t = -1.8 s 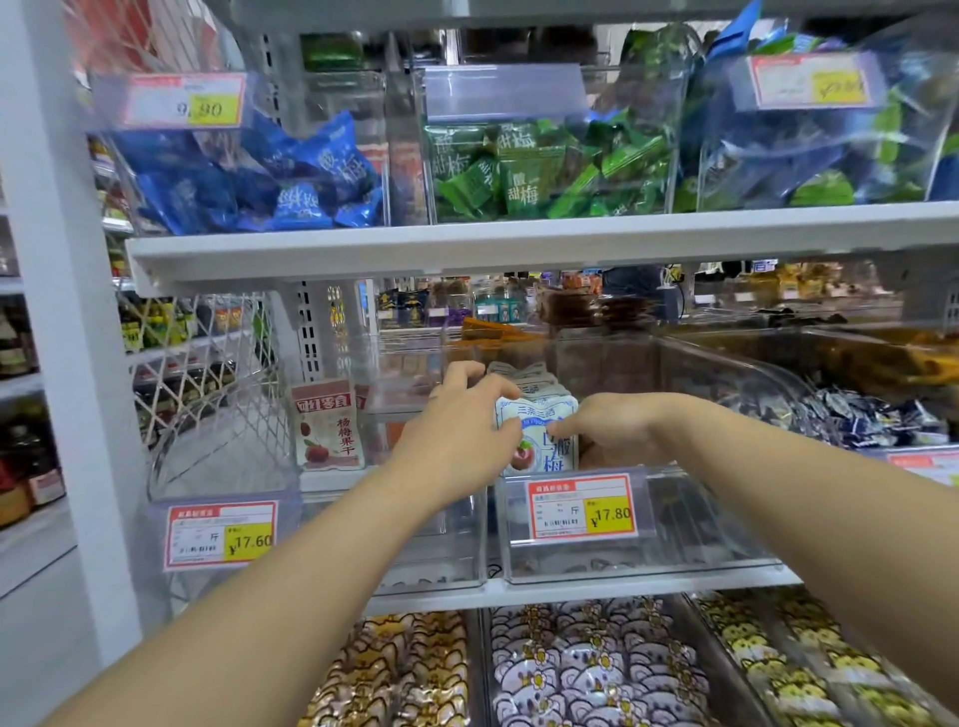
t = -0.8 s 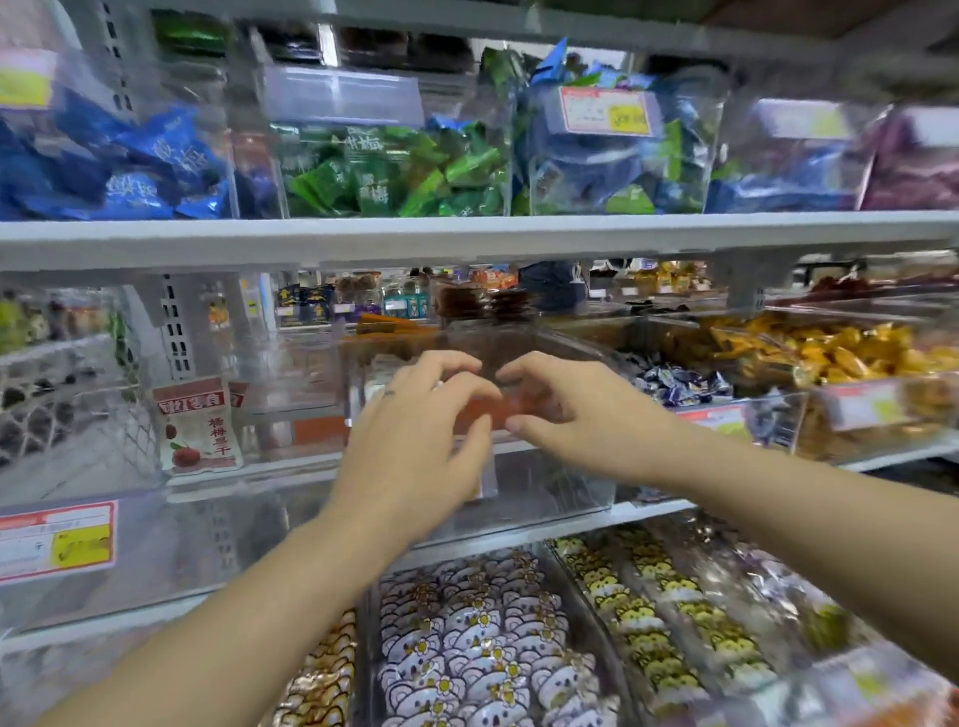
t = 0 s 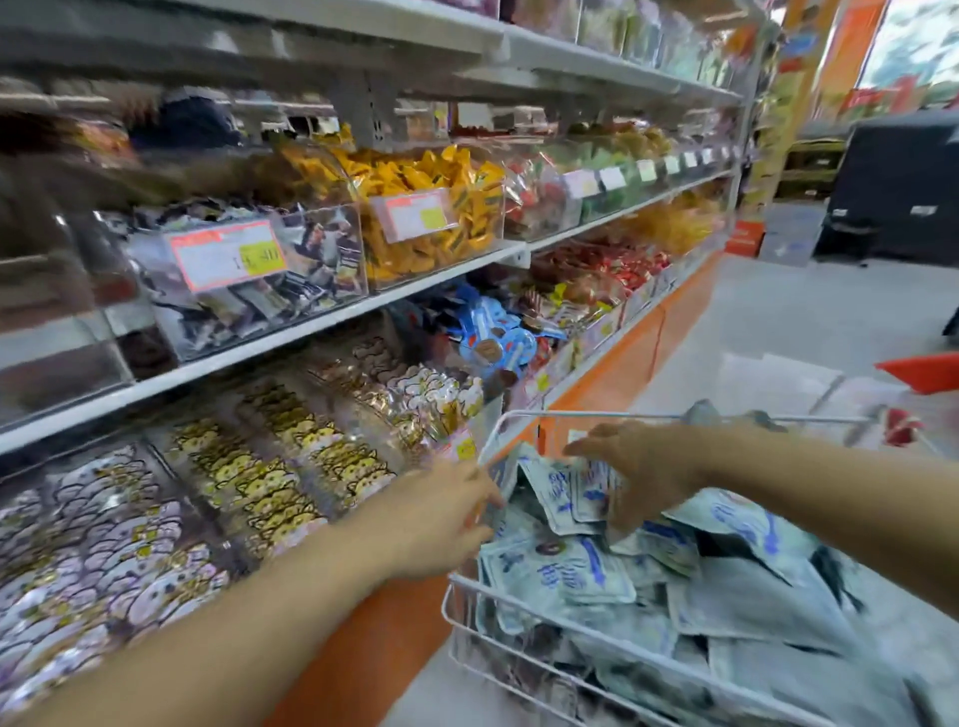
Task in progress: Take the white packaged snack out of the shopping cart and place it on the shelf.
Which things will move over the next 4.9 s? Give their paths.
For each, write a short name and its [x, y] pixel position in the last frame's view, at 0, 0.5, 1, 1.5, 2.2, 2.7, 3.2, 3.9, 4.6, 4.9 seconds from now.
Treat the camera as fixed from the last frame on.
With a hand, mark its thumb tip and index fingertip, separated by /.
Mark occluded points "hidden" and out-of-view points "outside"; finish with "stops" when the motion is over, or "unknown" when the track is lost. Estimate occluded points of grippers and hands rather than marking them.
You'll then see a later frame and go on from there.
white and blue snack packets: [569, 492] [569, 492] [559, 491] [517, 442] [499, 474] [478, 470] [480, 471] [454, 459] [195, 528] outside
left hand: [492, 523]/[506, 497] [491, 549]/[499, 522] [541, 508]/[548, 471] [537, 439]/[536, 441] [513, 433]/[499, 437] [466, 438]/[477, 431] [503, 461]/[458, 422] [478, 455]/[432, 405] [106, 474]/[96, 441] outside
right hand: [608, 541]/[562, 447] [591, 555]/[552, 474] [565, 475]/[571, 477] [537, 406]/[537, 423] [674, 622]/[614, 568] [569, 434]/[594, 441] [581, 460]/[538, 454] [580, 508]/[560, 473] [225, 453]/[213, 439] outside

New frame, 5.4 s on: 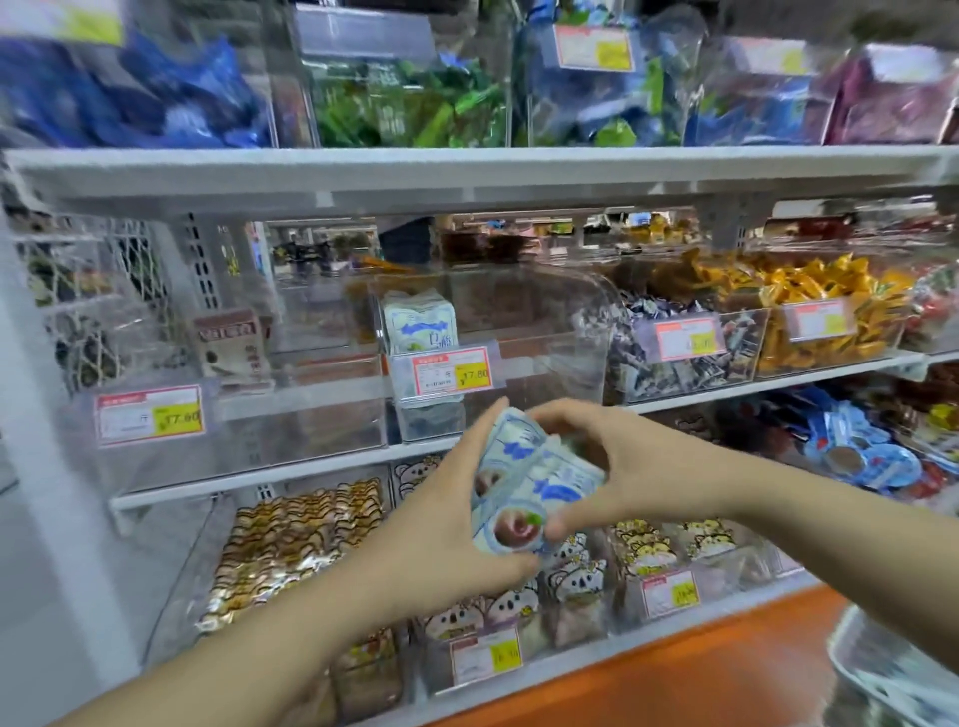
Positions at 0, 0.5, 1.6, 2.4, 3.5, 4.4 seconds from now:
white and blue snack packets: [524, 489] [549, 428] [481, 313] [467, 322] [463, 316] [487, 283]
left hand: [550, 558]/[506, 392] [560, 487]/[547, 329] [428, 348]/[421, 285] [422, 365]/[418, 313] [420, 363]/[419, 313] [598, 326]/[601, 305]
right hand: [538, 544]/[512, 434] [536, 497]/[523, 384] [491, 338]/[500, 314] [462, 337]/[476, 316] [473, 339]/[475, 281] [595, 350]/[585, 339]

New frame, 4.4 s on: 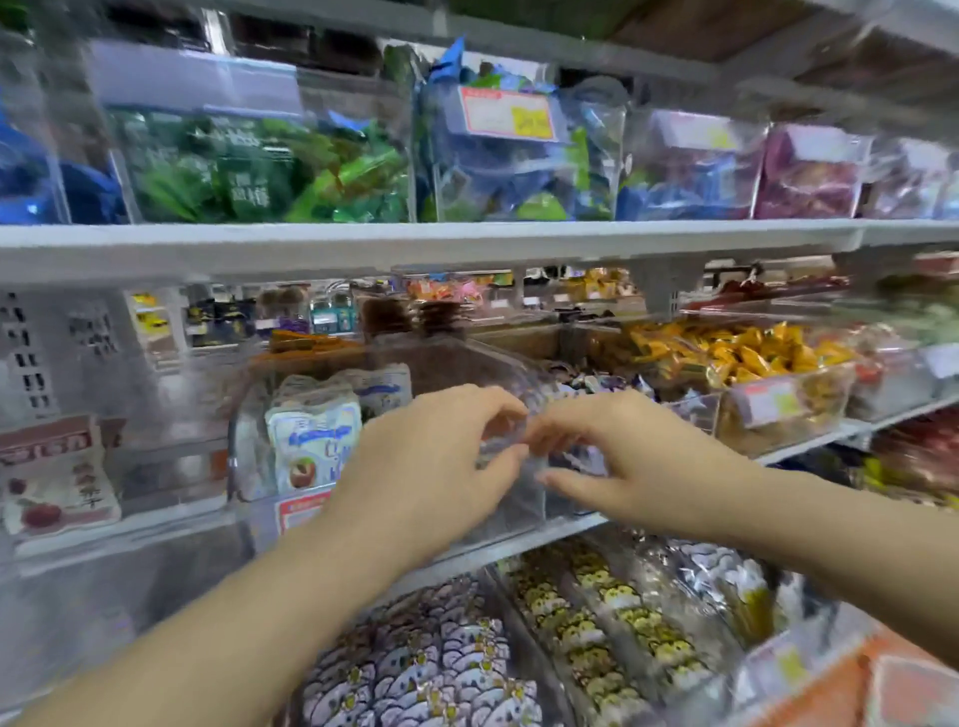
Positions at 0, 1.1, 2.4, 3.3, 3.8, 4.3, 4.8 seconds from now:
left hand: [530, 445]/[533, 414] outside outside outside/[928, 669] outside outside/[891, 683] outside/[832, 627]
right hand: [529, 477]/[517, 457] outside outside outside outside outside outside

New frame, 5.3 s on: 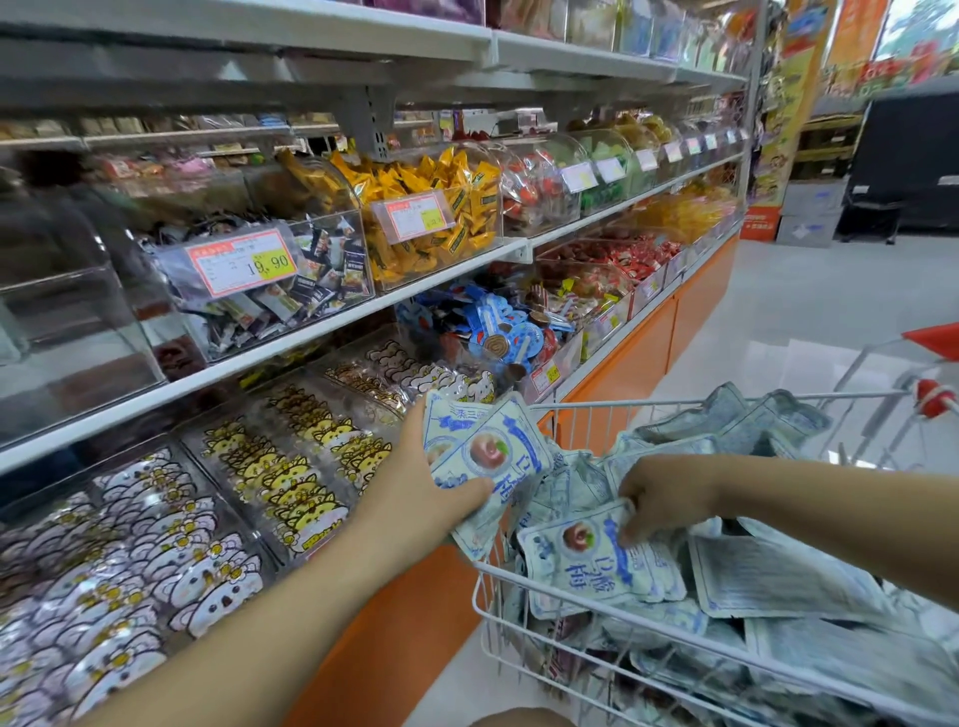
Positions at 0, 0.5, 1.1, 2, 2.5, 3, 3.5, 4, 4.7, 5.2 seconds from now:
white and blue snack packets: [484, 462] [452, 453] [182, 459] outside outside outside outside outside outside outside
white and blue snack packets: [584, 552] [584, 474] [119, 590] outside outside outside outside outside outside outside
left hand: [485, 488]/[449, 402] [457, 477]/[425, 403] [189, 481]/[212, 450] outside outside outside outside outside outside outside
right hand: [619, 546]/[650, 526] [630, 431]/[638, 429] [265, 435]/[263, 424] outside outside outside outside outside outside outside/[10, 209]

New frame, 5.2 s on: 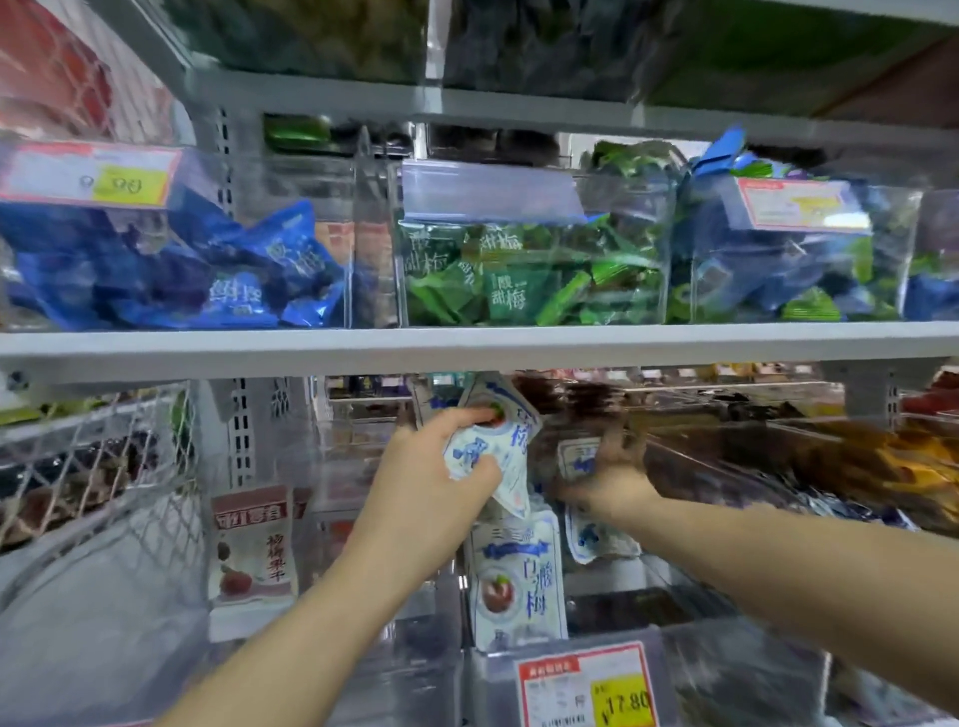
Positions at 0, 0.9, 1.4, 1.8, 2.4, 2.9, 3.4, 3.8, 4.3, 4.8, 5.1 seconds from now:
white and blue snack packets: [489, 436] [496, 443] [497, 443] [500, 445] [509, 453] [506, 451] [509, 455] [515, 448] [604, 463] [651, 507] [643, 511]
white and blue snack packets: [593, 502] [582, 535] [576, 539] [581, 543] [589, 553] [585, 552] [585, 546] [595, 484] stops
left hand: [489, 456]/[504, 410] [503, 463]/[518, 414] [505, 461]/[518, 411] [511, 464]/[521, 414] [514, 472]/[529, 424] [511, 467]/[522, 417] [515, 470]/[527, 420] [521, 472]/[540, 427] [611, 493]/[634, 405] [635, 564]/[605, 379] [624, 564]/[592, 386]
right hand: [521, 492]/[599, 435] [570, 550]/[594, 450] [581, 563]/[603, 453] [587, 571]/[609, 511] [579, 544]/[540, 464] [578, 560]/[553, 456] [569, 536]/[574, 447] [582, 496]/[578, 456] [631, 476]/[595, 435] [654, 525]/[635, 473] [648, 548]/[629, 472]

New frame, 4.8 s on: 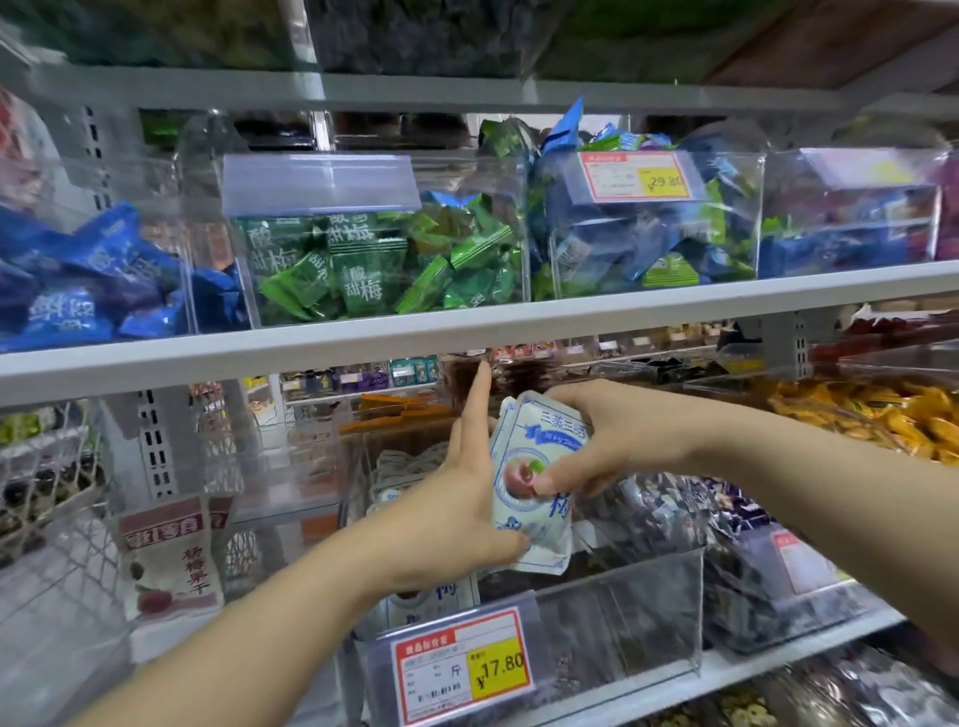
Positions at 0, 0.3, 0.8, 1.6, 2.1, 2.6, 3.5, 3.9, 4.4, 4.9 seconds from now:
white and blue snack packets: [535, 480] [530, 484] [526, 510] [504, 533] [504, 538] [503, 538] [503, 539] hidden hidden hidden
left hand: [527, 534]/[476, 362] [519, 535]/[469, 369] [447, 557]/[449, 458] [420, 560]/[411, 490] [417, 552]/[408, 486] [437, 554]/[417, 474] [460, 555]/[435, 467] [559, 512]/[537, 472] outside outside
right hand: [538, 496]/[527, 449] [535, 518]/[521, 447] [530, 540]/[514, 447] [517, 547]/[530, 511] [506, 540]/[515, 487] [508, 540]/[522, 517] [512, 518]/[537, 519] [584, 495]/[569, 452] outside outside

